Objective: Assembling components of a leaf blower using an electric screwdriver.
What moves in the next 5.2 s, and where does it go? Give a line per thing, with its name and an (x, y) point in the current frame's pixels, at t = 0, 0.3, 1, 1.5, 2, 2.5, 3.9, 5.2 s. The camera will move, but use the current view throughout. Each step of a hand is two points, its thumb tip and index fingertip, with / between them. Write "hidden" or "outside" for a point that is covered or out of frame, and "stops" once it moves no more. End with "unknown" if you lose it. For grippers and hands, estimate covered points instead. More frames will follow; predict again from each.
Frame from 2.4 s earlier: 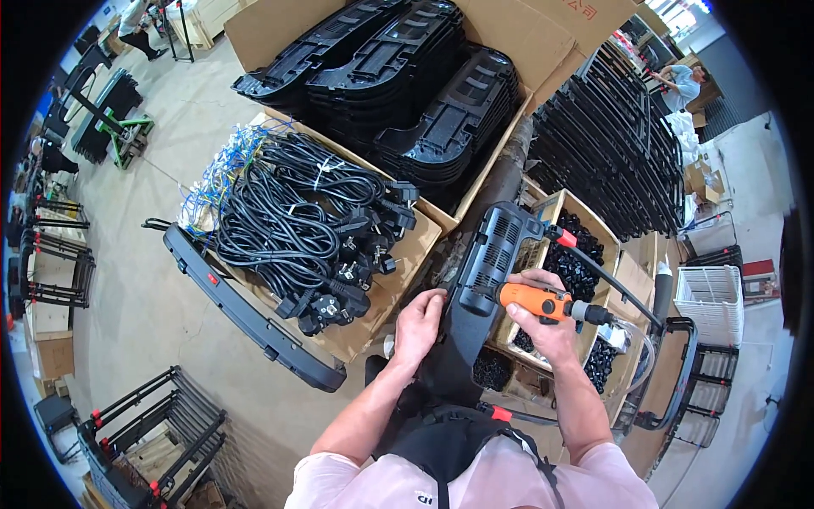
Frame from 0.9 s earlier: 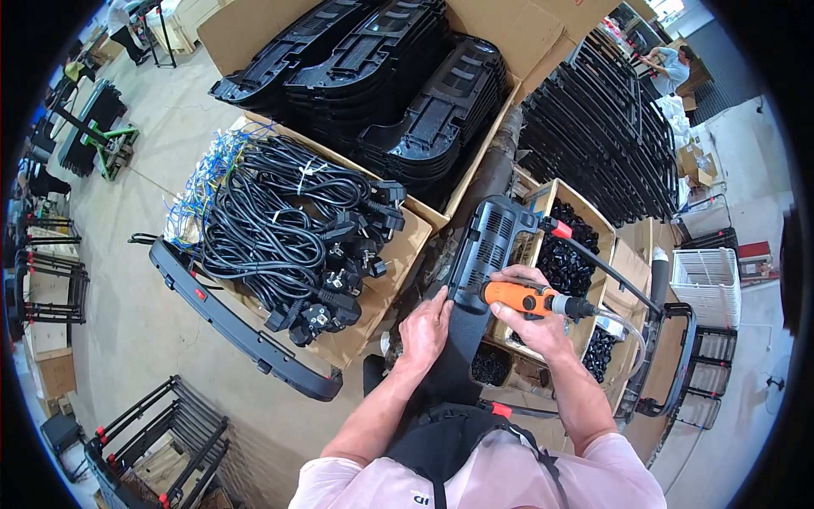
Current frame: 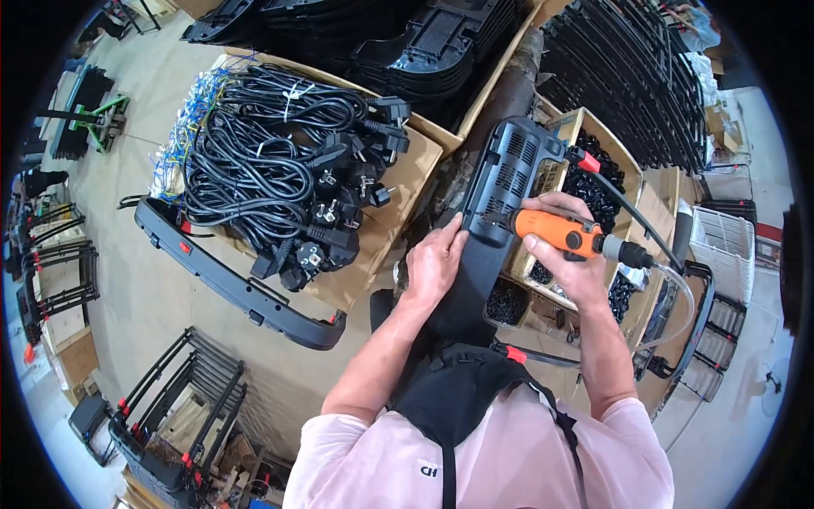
orange powered screwdriver: (566, 234) (569, 243) (564, 239) (555, 237) (528, 239) (522, 228) (555, 222) (526, 223)
left hand: (464, 236)/(460, 216) (462, 238)/(457, 219) (459, 241)/(455, 222) (457, 241)/(453, 224) (460, 241)/(457, 223) (458, 292)/(449, 276) (471, 291)/(468, 293) (453, 323)/(426, 298)
right hand: (529, 241)/(544, 200) (530, 249)/(544, 208) (529, 245)/(538, 206) (523, 244)/(530, 203) (498, 244)/(502, 205) (495, 242)/(491, 201) (525, 238)/(533, 197) (499, 240)/(494, 206)

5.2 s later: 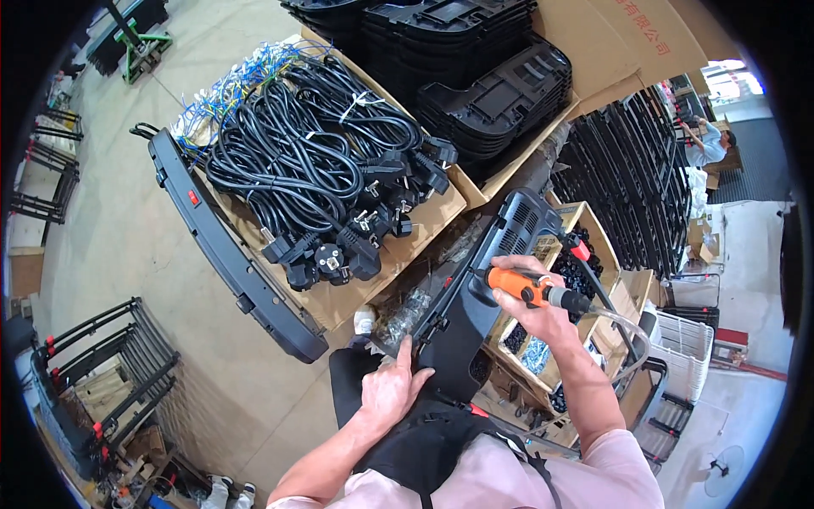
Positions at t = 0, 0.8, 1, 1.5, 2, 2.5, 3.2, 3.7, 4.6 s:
orange powered screwdriver: (527, 286) (520, 369) (513, 371) (524, 366) (493, 371) (541, 389) (555, 425) (535, 440) (511, 457)
handful of small black screws: hidden hidden hidden hidden hidden (399, 384) (460, 410) (446, 404) (441, 417)
left hand: (426, 370)/(405, 340) (425, 371)/(397, 338) (414, 368)/(394, 337) (411, 370)/(390, 336) (406, 363)/(387, 331) (397, 367)/(408, 369) (468, 393)/(478, 393) (455, 382)/(462, 387) (449, 396)/(457, 401)
right hand: (498, 297)/(502, 265) (496, 376)/(505, 348) (491, 379)/(502, 351) (494, 375)/(506, 349) (471, 381)/(480, 354) (517, 397)/(531, 370) (533, 434)/(551, 408) (513, 446)/(527, 423) (488, 457)/(506, 437)

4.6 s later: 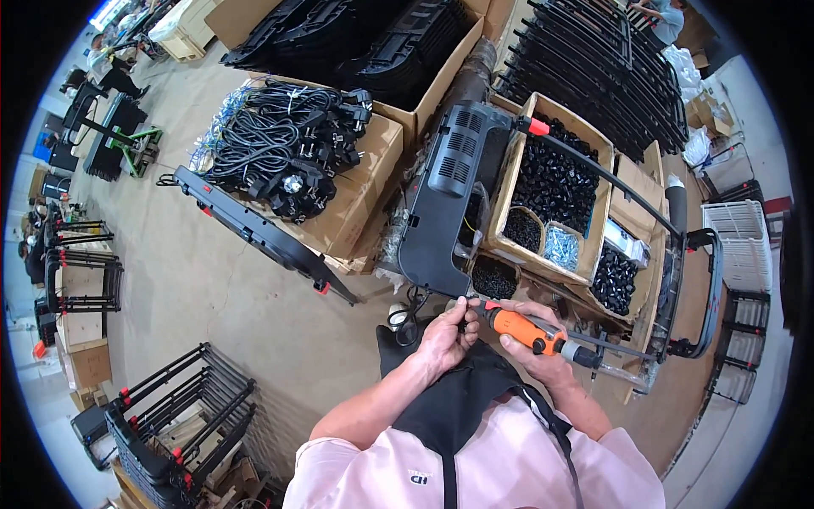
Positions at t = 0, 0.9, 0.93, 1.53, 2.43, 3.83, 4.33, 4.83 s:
orange powered screwdriver: (532, 335) (501, 320) (500, 322) (498, 317) (480, 305) (478, 275) (462, 251) (446, 238)
handful of small black screws: (462, 324) (430, 335) (432, 334) (448, 328) (440, 314) (422, 289) (421, 271) (426, 292)
left hand: (461, 299)/(474, 304) (427, 311)/(440, 314) (428, 311)/(441, 314) (448, 303)/(458, 309) (430, 293)/(447, 296) (413, 265)/(429, 266) (411, 247)/(429, 246) (422, 265)/(437, 267)
right hand: (505, 341)/(515, 310) (477, 326)/(478, 303) (478, 327)/(478, 304) (476, 325)/(476, 299) (454, 317)/(454, 282) (444, 291)/(450, 252) (434, 267)/(439, 228) (421, 250)/(423, 221)

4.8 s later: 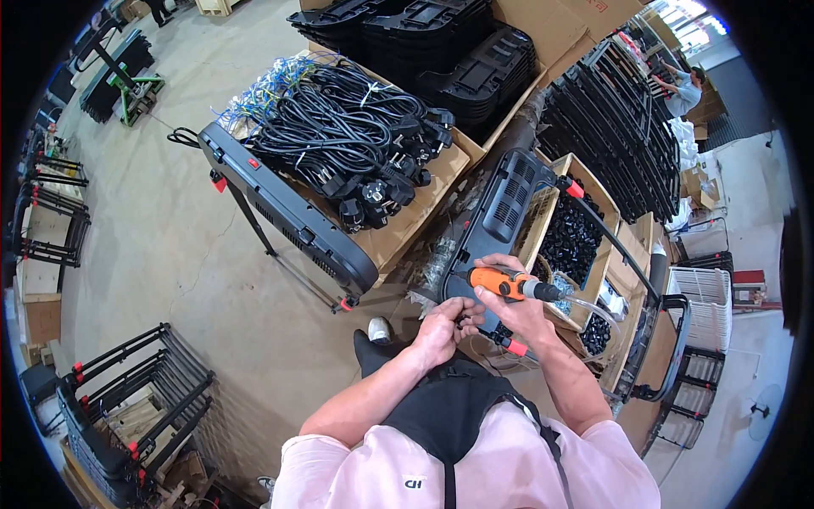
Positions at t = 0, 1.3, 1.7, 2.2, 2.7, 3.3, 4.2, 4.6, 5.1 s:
orange powered screwdriver: (507, 282) (609, 257) (622, 211) (598, 175) (585, 168) (604, 170) (602, 167) (595, 166) (576, 149)
handful of small black screws: (458, 323) (521, 263) (553, 224) (548, 230) (542, 221) (538, 201) (538, 191) (543, 193) (545, 225)
left hand: (459, 298)/(472, 302) (520, 235)/(527, 241) (549, 201)/(558, 209) (548, 213)/(555, 219) (544, 202)/(551, 208) (533, 180)/(542, 186) (527, 173)/(537, 172) (529, 175)/(542, 176) (542, 207)/(552, 212)
right hand: (481, 289)/(488, 262) (587, 262)/(592, 233) (607, 211)/(610, 191) (584, 176)/(587, 160) (574, 174)/(574, 162) (588, 172)/(590, 154) (585, 171)/(587, 152) (576, 167)/(580, 149) (561, 152)/(565, 137)

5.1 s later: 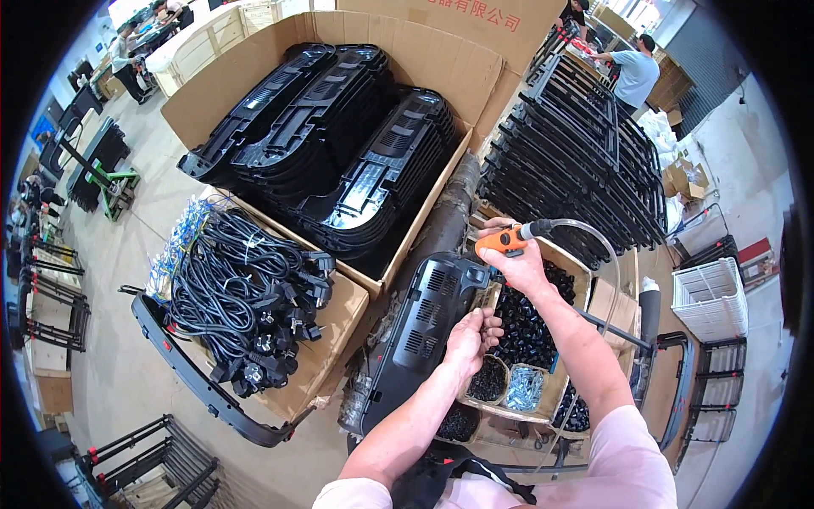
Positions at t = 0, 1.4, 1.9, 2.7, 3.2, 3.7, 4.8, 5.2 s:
orange powered screwdriver: (505, 239) (507, 273) (478, 261) (457, 250) (457, 245) (595, 333) (558, 352) (551, 348)
handful of small black screws: (483, 331) (447, 304) (452, 314) (447, 406) hidden hidden hidden hidden
handful of black plastic casters: hidden hidden hidden hidden hidden hidden (498, 333) (480, 411)
left hand: (478, 311)/(492, 312) (430, 282)/(441, 284) (438, 297)/(454, 299) (451, 389)/(463, 389) (434, 392)/(446, 394) (459, 406)/(456, 405) (501, 324)/(495, 323) (480, 398)/(484, 400)
right hand: (484, 251)/(490, 226) (481, 291)/(485, 255) (452, 277)/(459, 242) (434, 269)/(439, 248) (434, 263)/(443, 239) (566, 336)/(576, 308) (539, 350)/(545, 340) (514, 372)/(515, 373)

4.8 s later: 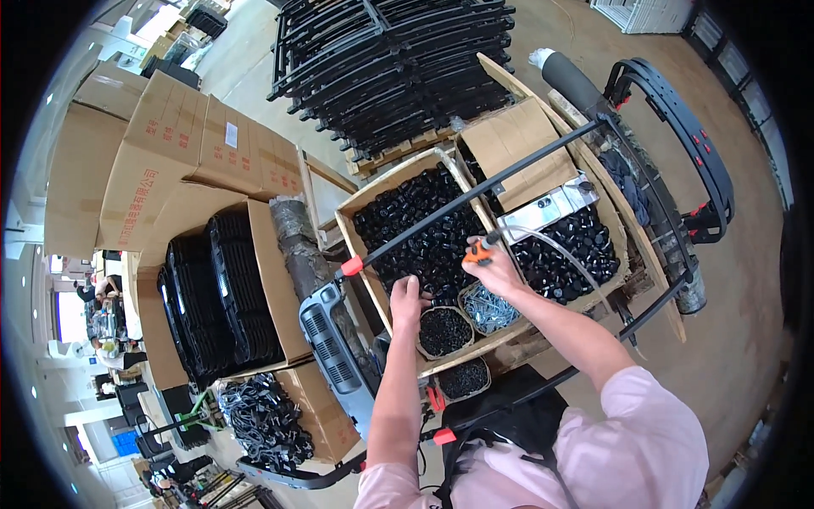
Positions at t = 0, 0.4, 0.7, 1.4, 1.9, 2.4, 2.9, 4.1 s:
handful of black plastic casters: (416, 289) (439, 374) (451, 384) (431, 387) (422, 402) (411, 405) (400, 425) (377, 419)
small silver bolts: hidden hidden (485, 303) hidden hidden (394, 401) (359, 414) (359, 407)
left hand: (407, 283)/(408, 283) (426, 366)/(437, 361) (440, 372)/(449, 368) (420, 377)/(429, 372) (412, 389)/(426, 392) (400, 394)/(414, 397) (389, 417)/(395, 410) (375, 422)/(380, 410)
right hand: (458, 269)/(462, 249) (475, 294)/(480, 290) (485, 306)/(487, 304) (432, 371)/(430, 364) (413, 393)/(410, 389) (399, 404)/(401, 393) (362, 415)/(351, 406) (349, 404)/(351, 401)

